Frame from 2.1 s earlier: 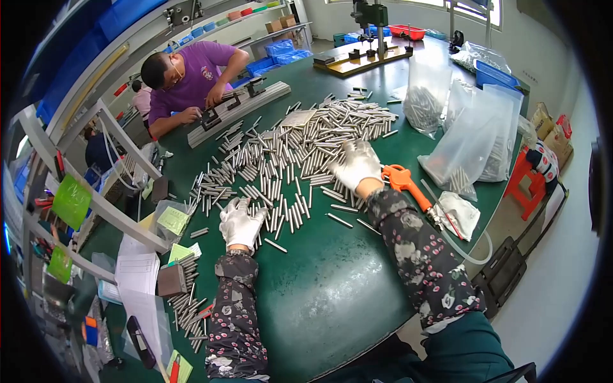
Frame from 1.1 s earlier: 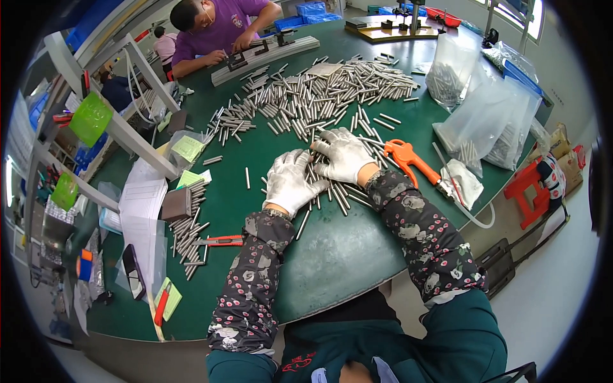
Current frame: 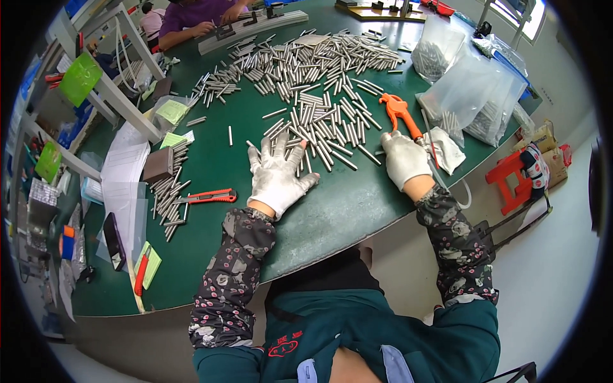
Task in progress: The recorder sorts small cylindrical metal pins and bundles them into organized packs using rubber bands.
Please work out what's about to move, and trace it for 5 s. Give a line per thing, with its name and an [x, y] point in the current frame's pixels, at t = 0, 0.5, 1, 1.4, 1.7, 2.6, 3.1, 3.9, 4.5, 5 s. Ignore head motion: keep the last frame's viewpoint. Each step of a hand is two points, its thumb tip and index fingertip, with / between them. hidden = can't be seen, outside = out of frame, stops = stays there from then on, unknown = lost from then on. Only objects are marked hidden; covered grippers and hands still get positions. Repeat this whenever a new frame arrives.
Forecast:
bunch of metal pins: [306, 144] [307, 172] [305, 205] [306, 208] [307, 206] [328, 195] [305, 197] [311, 195] [301, 204] [307, 204]
left hand: [315, 180]/[301, 144] [325, 214]/[318, 174] [309, 240]/[303, 207] [307, 235]/[299, 203] [312, 231]/[303, 205] [338, 206]/[327, 175] [329, 210]/[323, 201] [311, 211]/[302, 201] [294, 222]/[283, 205] [307, 235]/[298, 212]
right hand: [392, 151]/[388, 146] [339, 185]/[328, 174] [347, 213]/[343, 202] [337, 206]/[323, 198] [331, 221]/[321, 210] [363, 209]/[358, 204] [346, 200]/[343, 182] [361, 198]/[362, 188] [344, 197]/[328, 185] [325, 204]/[330, 173]

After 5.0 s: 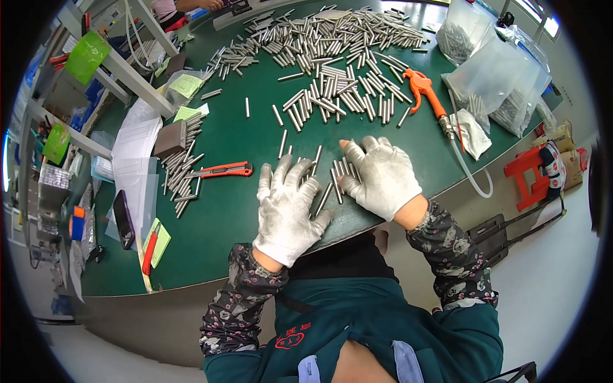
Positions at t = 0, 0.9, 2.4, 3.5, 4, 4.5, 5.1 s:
bunch of metal pins: [328, 180] [316, 205] [325, 203] [323, 208] [333, 205] [332, 209] [326, 212]
left hand: [326, 213]/[318, 189] [313, 237]/[305, 231] [319, 227]/[309, 201] [301, 214]/[293, 202] [315, 218]/[308, 202] [301, 213]/[298, 184] [303, 229]/[297, 213]
right hand: [347, 181]/[353, 149] [336, 237]/[331, 195] [333, 222]/[336, 180] [336, 226]/[329, 184] [345, 219]/[340, 184] [336, 232]/[329, 185] [335, 234]/[329, 187]

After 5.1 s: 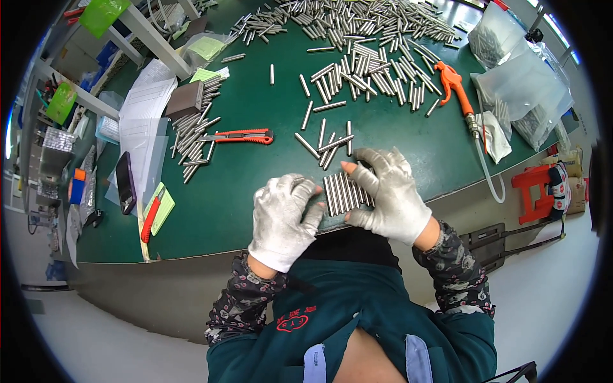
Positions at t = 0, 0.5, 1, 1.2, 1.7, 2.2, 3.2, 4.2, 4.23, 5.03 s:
bunch of metal pins: [343, 193] [359, 190] stops
left hand: [316, 208]/[313, 190] [338, 225]/[331, 172] [334, 193]/[324, 156] [326, 165]/[318, 142] [330, 158]/[319, 151] [327, 155]/[318, 150] [309, 210]/[298, 170] [315, 149]/[303, 112] [316, 147]/[304, 111] [294, 154]/[286, 152]
right hand: [349, 218]/[349, 168] [384, 214]/[375, 161] [367, 173]/[365, 142] [342, 150]/[343, 140] [350, 152]/[352, 143] [353, 130]/[363, 131] [391, 212]/[388, 162] [343, 131]/[341, 126] [342, 131]/[341, 124] [401, 142]/[403, 139]

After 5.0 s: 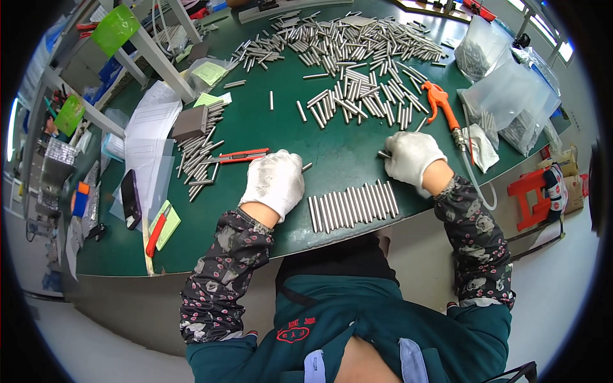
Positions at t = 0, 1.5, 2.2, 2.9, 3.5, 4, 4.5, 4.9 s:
left hand: [294, 174]/[286, 173] [281, 214]/[275, 211] [276, 211]/[279, 203] [279, 202]/[265, 209] [304, 213]/[293, 187] [312, 245]/[315, 196] [318, 246]/[314, 206] [323, 241]/[313, 204]
right hand: [393, 158]/[395, 156] [415, 195]/[410, 191] [404, 189]/[403, 187] [409, 188]/[407, 182] [402, 193]/[403, 176] [390, 221]/[380, 176] [416, 145]/[412, 127] [414, 120]/[408, 116]

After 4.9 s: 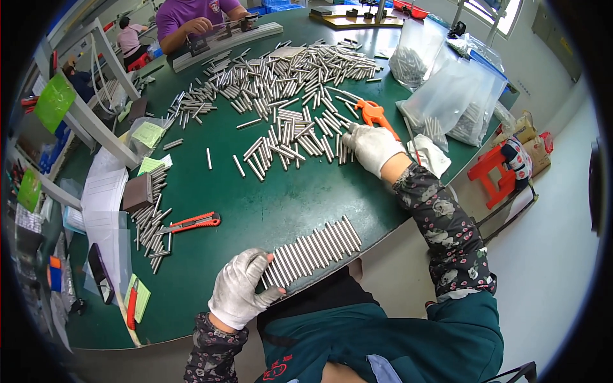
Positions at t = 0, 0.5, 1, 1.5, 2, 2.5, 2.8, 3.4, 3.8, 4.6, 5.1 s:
right hand: [357, 145]/[350, 142] [367, 167]/[360, 163] [356, 159]/[359, 157] [345, 179]/[335, 162] [372, 199]/[363, 194] [377, 186]/[378, 183] [377, 172]/[380, 168] [346, 184]/[349, 180] [354, 204]/[353, 201] [374, 183]/[356, 177] [356, 222]/[352, 191]

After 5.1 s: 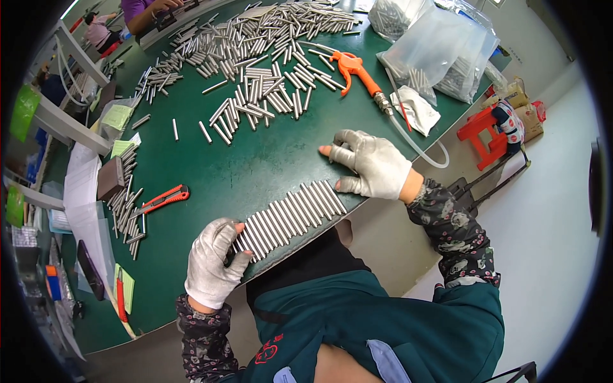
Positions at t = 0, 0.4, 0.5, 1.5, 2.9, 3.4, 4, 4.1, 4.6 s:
bunch of metal pins: [290, 220] [296, 216] [305, 212] [315, 204] [320, 210] [322, 208] stops
orange air blow gun: [353, 68] [353, 68] [353, 68] [352, 70] [412, 253] [412, 261] [417, 257] [420, 255] [402, 261]
left hand: [253, 254]/[239, 228] [267, 252]/[237, 216] [300, 244]/[270, 190] [313, 224]/[286, 182] [321, 251]/[347, 177] [323, 246]/[345, 178] stops
right hand: [336, 183]/[330, 149] [347, 225]/[328, 159] [345, 230]/[324, 167] [369, 90]/[373, 78] [408, 275]/[408, 268] [408, 280]/[408, 272] [414, 275]/[413, 270] [413, 277]/[412, 271] [399, 282]/[396, 273]

